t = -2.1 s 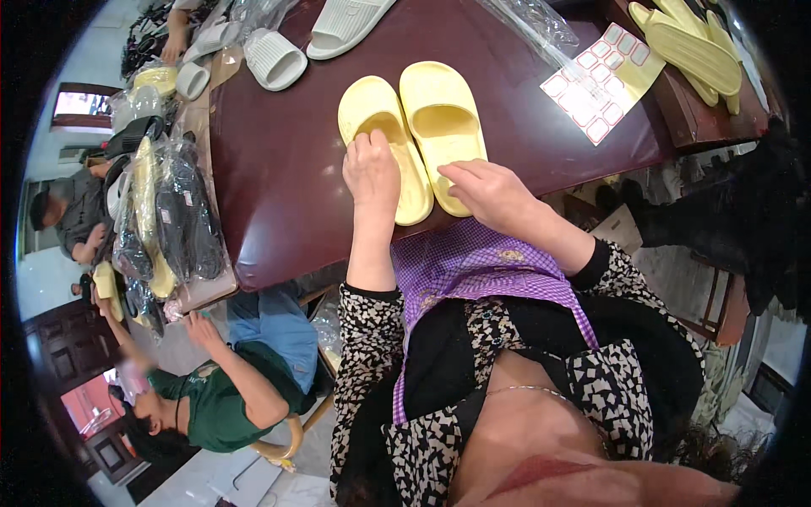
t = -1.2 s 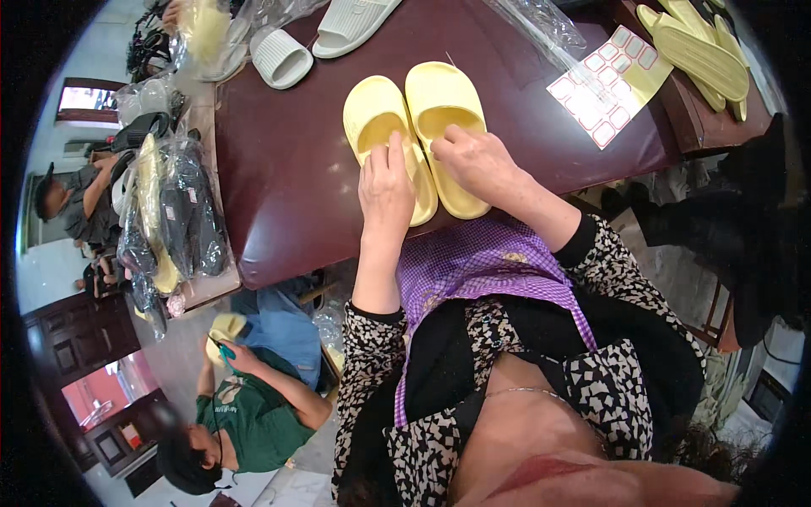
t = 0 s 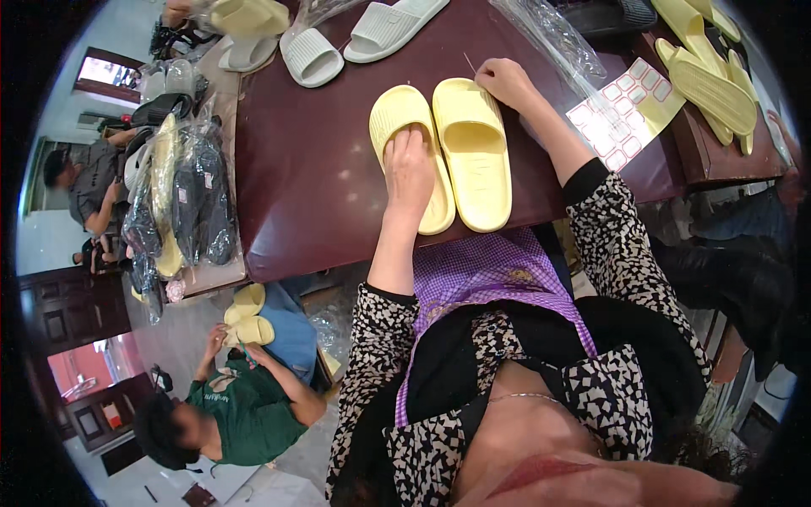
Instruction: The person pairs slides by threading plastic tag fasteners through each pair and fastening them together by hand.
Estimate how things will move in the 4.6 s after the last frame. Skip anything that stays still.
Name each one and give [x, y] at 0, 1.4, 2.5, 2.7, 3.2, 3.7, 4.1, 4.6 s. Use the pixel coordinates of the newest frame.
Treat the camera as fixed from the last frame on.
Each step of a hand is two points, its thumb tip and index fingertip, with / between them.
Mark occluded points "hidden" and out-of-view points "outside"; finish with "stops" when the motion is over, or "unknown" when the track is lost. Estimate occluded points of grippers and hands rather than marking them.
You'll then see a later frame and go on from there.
thin clear plastic tag fastener: [471, 67] [398, 72] [403, 86] [405, 87] [406, 88] [408, 93] [407, 93] [406, 80]
left hand: [423, 146]/[421, 132] [426, 151]/[418, 132] [390, 86]/[395, 85] [390, 87]/[395, 86] [393, 89]/[396, 86] [397, 94]/[400, 94] [399, 98]/[400, 97] [380, 85]/[382, 80]
right hand: [475, 73]/[479, 72] [406, 80]/[408, 83] [418, 91]/[417, 89] [419, 92]/[418, 91] [419, 92]/[418, 92] [421, 95]/[420, 96] [420, 96]/[419, 96] [431, 69]/[426, 67]

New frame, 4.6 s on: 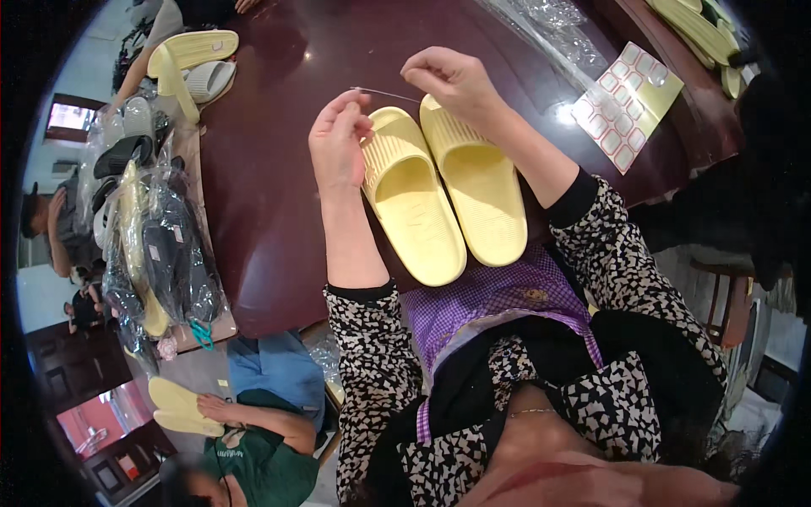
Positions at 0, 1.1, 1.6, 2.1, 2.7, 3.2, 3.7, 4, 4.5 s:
yellow slide sandal: [409, 193] [421, 189] [652, 16] hidden hidden hidden hidden hidden hidden
yellow slide sandal: [478, 180] [486, 147] [681, 37] hidden hidden hidden hidden hidden hidden
thin clear plastic tag fastener: [387, 94] [412, 97] hidden hidden hidden hidden hidden hidden hidden
clear plastic bag of tag fasteners: [547, 33] [547, 33] [547, 33] [526, 1] [529, 19] [525, 23] [525, 26] [529, 30] [518, 8]
left hand: [356, 103]/[358, 96] [319, 122]/[315, 113] [320, 123]/[319, 114] [331, 121]/[328, 112] [326, 119]/[326, 111] [327, 119]/[327, 111] [333, 116]/[334, 109] stops
right hand: [416, 78]/[410, 76] [445, 161]/[435, 128] outside [567, 74]/[563, 66] [619, 104]/[621, 96] [590, 103]/[596, 104] [583, 123]/[590, 124] [556, 99]/[557, 94] [550, 47]/[550, 45]

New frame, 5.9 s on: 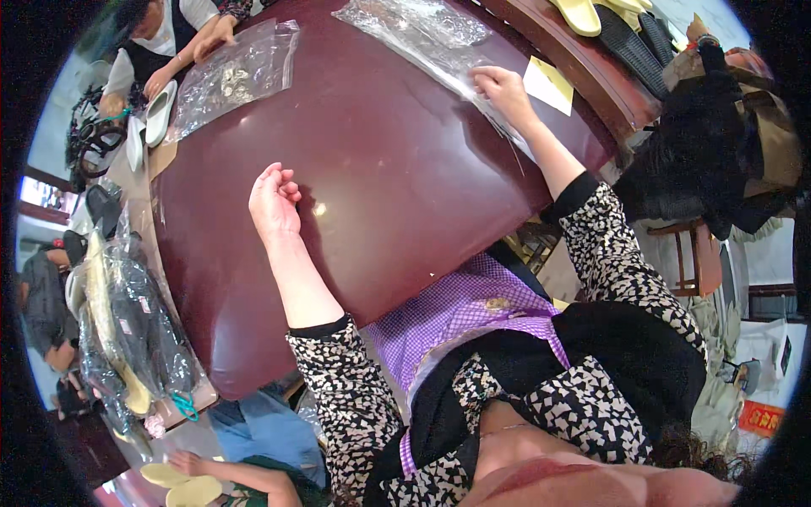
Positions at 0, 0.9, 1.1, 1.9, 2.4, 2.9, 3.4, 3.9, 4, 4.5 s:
clear plastic bag of tag fasteners: [424, 44] [434, 73] [432, 76] [432, 85] [422, 67] [436, 68] [423, 56] [408, 52] [407, 51] [424, 46]
thin clear plastic tag fastener: hidden hidden hidden [438, 164] [454, 163] [459, 152] [461, 150] [443, 170] [437, 171] [452, 165]
left hand: [274, 170]/[277, 164] [469, 145]/[461, 139] [453, 136]/[456, 144] [445, 160]/[441, 160] [460, 188]/[454, 184] [462, 196]/[459, 201] [457, 192]/[455, 200] [436, 249]/[438, 248] [425, 254]/[427, 252] [443, 233]/[442, 233]
right hand: [476, 77]/[473, 73] [498, 103]/[488, 105] [499, 107]/[488, 104] [446, 130]/[441, 122] [439, 107]/[434, 100] [452, 89]/[449, 77] [456, 86]/[453, 78] [461, 89]/[459, 88] [461, 89]/[460, 88] [460, 83]/[456, 81]

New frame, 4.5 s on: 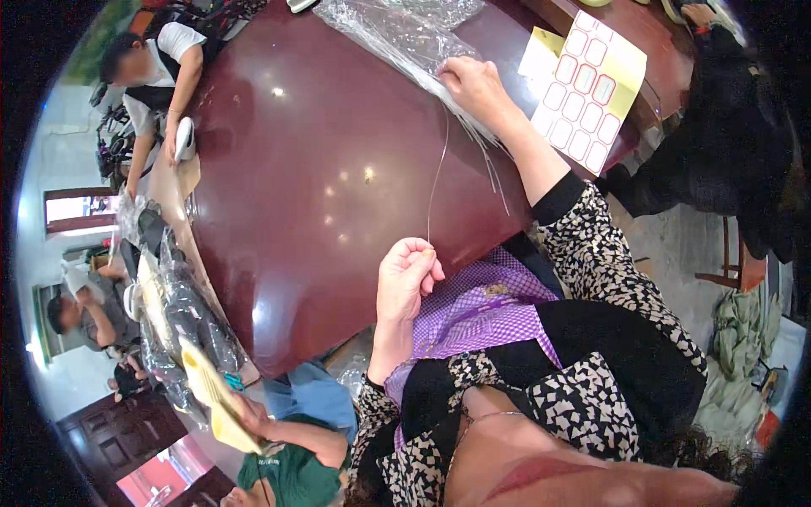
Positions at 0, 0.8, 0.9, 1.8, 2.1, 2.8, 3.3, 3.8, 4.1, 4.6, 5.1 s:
clear plastic bag of tag fasteners: [399, 41] [399, 37] [398, 37] [365, 63] [385, 71] [412, 61] [408, 60] [413, 56] [425, 57] [410, 54] [400, 57]
thin clear plastic tag fastener: [438, 175] [431, 182] [429, 182] [445, 200] [454, 163] [560, 130] [631, 109] [629, 115] [566, 129] [671, 148] [666, 190]
left hand: [429, 248]/[430, 246] [416, 269]/[422, 264] [415, 272]/[421, 267] [424, 271]/[427, 264] [436, 206]/[443, 202] [432, 101]/[433, 79] [427, 96]/[429, 84] [419, 98]/[418, 77] [451, 112]/[454, 95] [451, 96]/[450, 93] [443, 94]/[445, 91]
right hand: [446, 74]/[443, 71] [445, 91]/[434, 85] [446, 89]/[435, 83] [452, 106]/[431, 97] [493, 154]/[476, 155] [569, 122]/[554, 120] [612, 119]/[598, 114] [607, 125]/[595, 119] [559, 133]/[547, 132] [650, 157]/[639, 156] [754, 198]/[751, 198]

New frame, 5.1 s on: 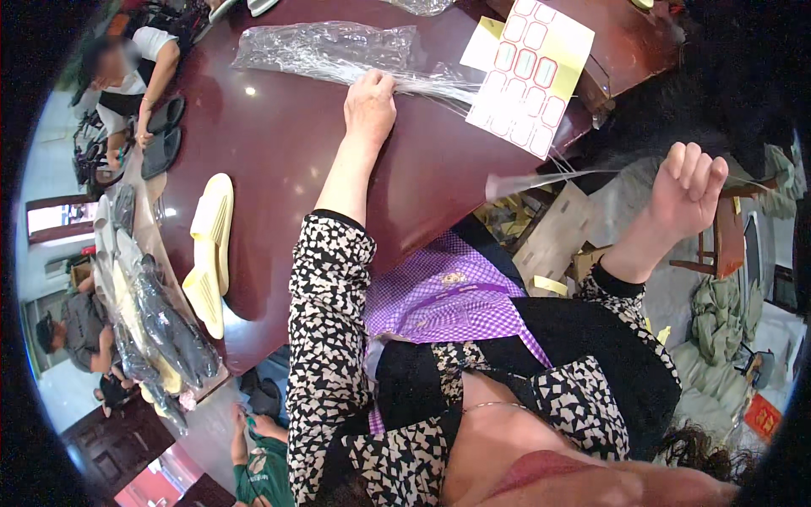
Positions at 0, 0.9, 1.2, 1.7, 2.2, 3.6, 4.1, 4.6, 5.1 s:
clear plastic bag of tag fasteners: [340, 55] [314, 59] stops
thin clear plastic tag fastener: [617, 171] [451, 146] [377, 166] [335, 143] [364, 138] hidden [257, 89] [341, 188] [404, 272]
yellow slide sandal: [204, 288] [204, 288] [203, 277] [242, 287] [317, 214] [445, 188] [274, 236] stops
yellow slide sandal: [215, 223] [215, 223] [215, 223] [217, 222] [243, 212] [302, 220] [289, 235] stops
left hand: [390, 88]/[392, 85] [300, 200]/[291, 191] [204, 296]/[184, 293] [225, 270]/[215, 263] [283, 206]/[279, 186] [246, 193]/[254, 190] [240, 184]/[236, 176] [341, 217]/[329, 202] [390, 287]/[387, 282]
right hand: [722, 176]/[718, 176] [467, 139]/[454, 140] [398, 145]/[385, 149] [339, 148]/[324, 149] [379, 186]/[375, 175] [522, 96]/[515, 95] [293, 55]/[284, 62] [333, 144]/[322, 134] [396, 231]/[400, 237]

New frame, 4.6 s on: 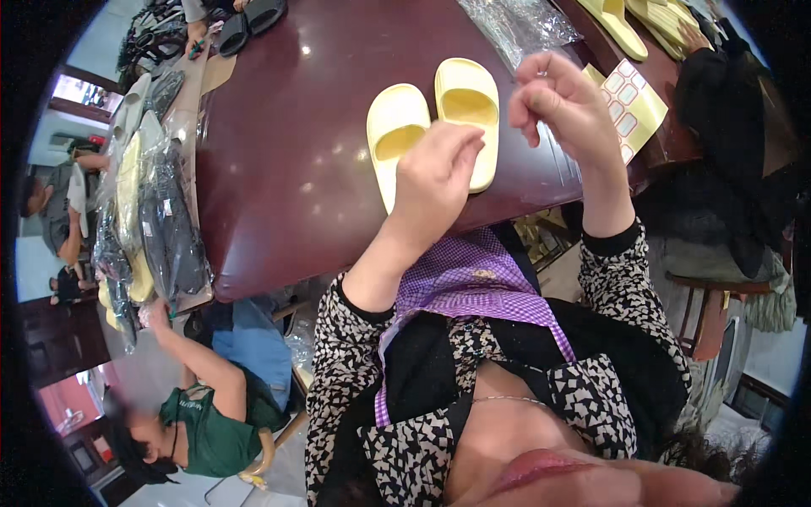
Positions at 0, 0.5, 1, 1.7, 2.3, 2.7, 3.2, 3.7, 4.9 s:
thin clear plastic tag fastener: [501, 127] [479, 238] [484, 167] [488, 70] [499, 113] [478, 65] [484, 64] [433, 69] [405, 79]
left hand: [475, 154]/[477, 135] [461, 247]/[463, 240] [478, 191]/[477, 187] [470, 140]/[465, 144] [503, 161]/[499, 161] [450, 172]/[449, 170] [452, 181]/[452, 179] [417, 146]/[419, 140] [404, 92]/[407, 90]
right hand: [524, 89]/[512, 79] [481, 200]/[481, 207] [472, 147]/[471, 154] [491, 63]/[505, 71] [483, 66]/[486, 64] [485, 71]/[486, 70] [488, 71]/[487, 68] [446, 73]/[444, 69] [413, 83]/[409, 82]

